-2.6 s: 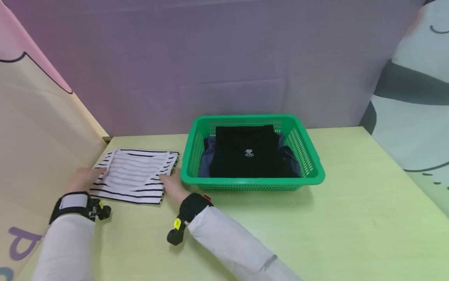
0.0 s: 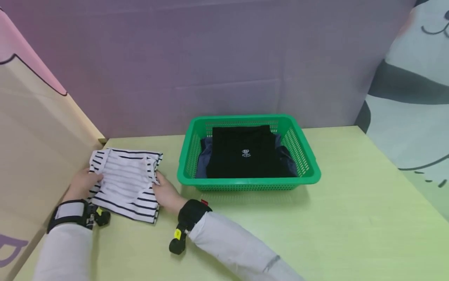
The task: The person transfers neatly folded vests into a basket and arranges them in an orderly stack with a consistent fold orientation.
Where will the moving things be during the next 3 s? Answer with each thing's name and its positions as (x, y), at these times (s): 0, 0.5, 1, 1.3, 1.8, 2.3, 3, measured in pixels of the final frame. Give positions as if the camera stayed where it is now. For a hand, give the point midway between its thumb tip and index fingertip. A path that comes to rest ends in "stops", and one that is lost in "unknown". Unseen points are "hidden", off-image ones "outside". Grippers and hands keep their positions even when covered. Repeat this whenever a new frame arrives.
white vest with black stripes: (126, 183) (123, 176) (121, 168) (122, 165) (126, 160) (130, 150) (149, 147)
left hand: (98, 173) (99, 165) (100, 156) (104, 154) (114, 150) (114, 143) (124, 139)
right hand: (155, 175) (151, 172) (148, 171) (152, 175) (150, 177) (159, 164) (186, 142)

